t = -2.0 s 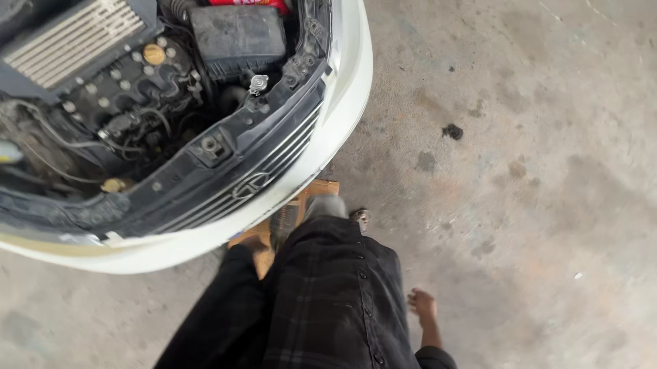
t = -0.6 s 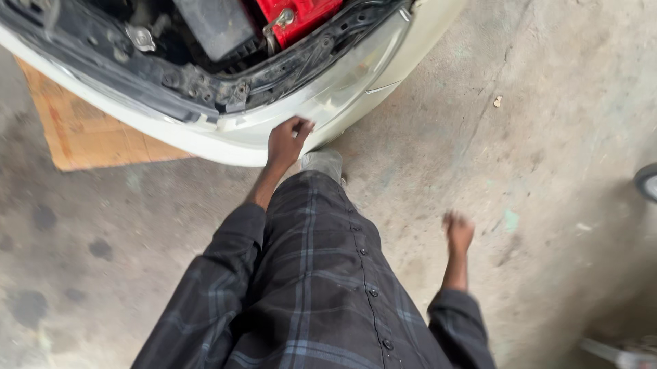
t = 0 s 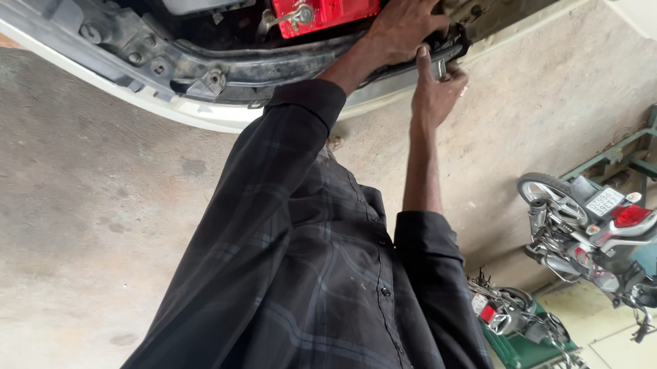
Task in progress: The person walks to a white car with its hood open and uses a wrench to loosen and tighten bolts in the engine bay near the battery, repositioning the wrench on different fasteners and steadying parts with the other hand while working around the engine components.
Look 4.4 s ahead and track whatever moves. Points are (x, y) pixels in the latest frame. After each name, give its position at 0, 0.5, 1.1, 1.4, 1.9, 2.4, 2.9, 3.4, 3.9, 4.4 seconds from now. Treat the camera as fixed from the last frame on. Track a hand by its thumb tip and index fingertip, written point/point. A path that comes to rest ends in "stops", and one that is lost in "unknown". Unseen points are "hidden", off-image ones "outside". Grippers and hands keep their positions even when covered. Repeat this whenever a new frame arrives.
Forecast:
left hand: (427, 40)/(440, 26) (430, 44)/(432, 38) (430, 44)/(448, 18) (429, 40)/(442, 31) (447, 30)/(455, 14) (458, 21)/(457, 9) (457, 33)/(451, 10) (449, 5)/outside (456, 34)/(466, 18) (454, 36)/(460, 18)
right hand: (426, 50)/(449, 65) (428, 53)/(437, 79) (425, 48)/(440, 72) (425, 50)/(440, 73) (424, 53)/(437, 77) (423, 52)/(437, 75) (427, 51)/(439, 77) (426, 52)/(440, 76) (425, 55)/(437, 79) (424, 57)/(435, 80)

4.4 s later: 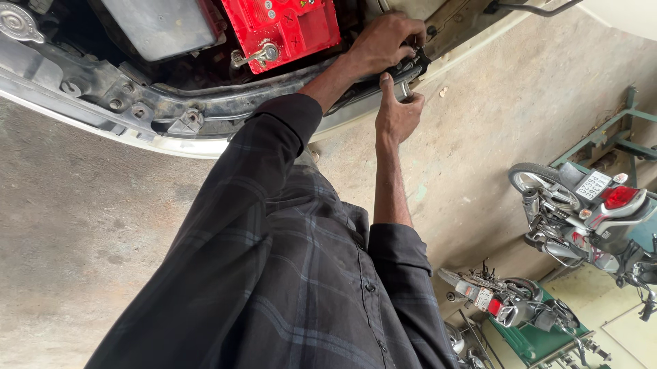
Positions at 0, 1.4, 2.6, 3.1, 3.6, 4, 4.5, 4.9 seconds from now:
left hand: (412, 55)/(415, 40) (413, 52)/(413, 35) (402, 56)/(410, 51) (406, 55)/(413, 46) (405, 54)/(409, 47) (408, 57)/(414, 50) (396, 48)/(418, 45) (406, 49)/(410, 40)
right hand: (386, 77)/(400, 96) (384, 73)/(400, 92) (384, 74)/(398, 94) (384, 72)/(398, 92) (383, 71)/(398, 92) (384, 72)/(400, 92) (384, 69)/(402, 89) (384, 64)/(403, 83)

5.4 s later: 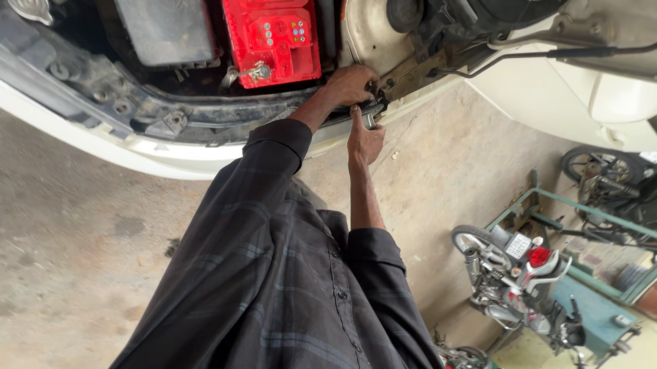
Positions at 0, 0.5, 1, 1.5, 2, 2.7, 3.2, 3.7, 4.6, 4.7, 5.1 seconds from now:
metal T-handle socket wrench: hidden outside outside outside outside (148, 78) (133, 75) (115, 50) (84, 64) (112, 68) (81, 70)
left hand: (369, 100)/(372, 94) (369, 95)/(373, 79) (365, 72)/(355, 65) (363, 79)/(347, 62) (265, 136)/(203, 106) (168, 50)/(167, 45) (128, 31)/(144, 37) (124, 21)/(124, 26) (147, 84)/(155, 73) (146, 85)/(156, 75) (142, 81)/(148, 73)
right hand: (354, 110)/(371, 127) (421, 65)/(429, 69) outside outside outside (166, 98)/(123, 75) (131, 77)/(95, 48) (121, 51)/outside (95, 86)/(113, 71) (115, 61)/(162, 85) (30, 61)/(69, 55)

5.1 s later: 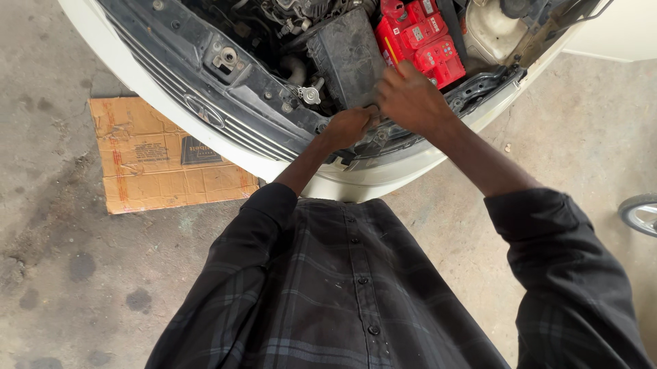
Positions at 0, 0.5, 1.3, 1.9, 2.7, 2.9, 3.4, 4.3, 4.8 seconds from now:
metal T-handle socket wrench: (377, 109) (375, 108) (358, 109) (364, 106) (360, 107) (355, 114) (351, 126) (340, 143) (354, 126)
left hand: (379, 117)/(373, 115) (375, 117)/(373, 110) (365, 114)/(365, 102) (367, 116)/(361, 111) (360, 111)/(355, 84) (314, 78)/(333, 82) (296, 86)/(316, 109) (234, 86)/(264, 98) (289, 56)/(302, 78)
right hand: (374, 104)/(385, 97) (378, 88)/(364, 79) (367, 119)/(382, 106) (364, 86)/(389, 90) (362, 120)/(385, 105) (358, 126)/(357, 114) (363, 139)/(359, 148) (356, 163)/(345, 159) (354, 157)/(346, 153)

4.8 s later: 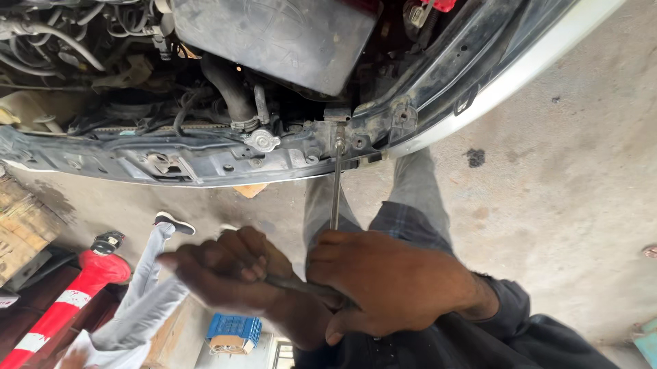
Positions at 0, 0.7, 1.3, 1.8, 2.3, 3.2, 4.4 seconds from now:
metal T-handle socket wrench: (335, 210) (342, 206) (369, 162) (363, 176) (361, 193) (362, 178) (358, 183)
left hand: (167, 257)/(208, 257) (216, 174)/(304, 156) (371, 161)/(377, 143) (367, 171)/(369, 161) (380, 171)/(382, 154) (379, 164)/(379, 146) (387, 166)/(388, 140)
right hand: (340, 346)/(339, 296) (366, 217)/(384, 198) (373, 202)/(390, 185) (384, 197)/(394, 198) (386, 234)/(358, 214) (371, 246)/(363, 216) (361, 234)/(371, 223)

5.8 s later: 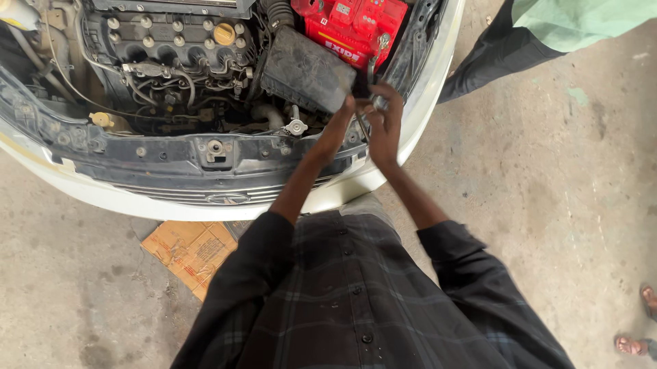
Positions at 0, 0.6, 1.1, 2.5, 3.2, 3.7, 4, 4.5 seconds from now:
metal T-handle socket wrench: (360, 116) (346, 125) (336, 131) (351, 147) (352, 162) (319, 149) (356, 153) outside
left hand: (356, 99)/(374, 103) (342, 146)/(335, 138) (345, 140)/(328, 147) (309, 136)/(333, 141) (273, 190)/(307, 193) (265, 145)/(289, 152) (298, 179)/(327, 169) (392, 112)/(398, 115)
right hand: (370, 108)/(374, 91) (355, 121)/(351, 105) (336, 130)/(341, 108) (371, 147)/(345, 150) (366, 171)/(364, 172) (333, 145)/(327, 140) (381, 141)/(370, 139) outside

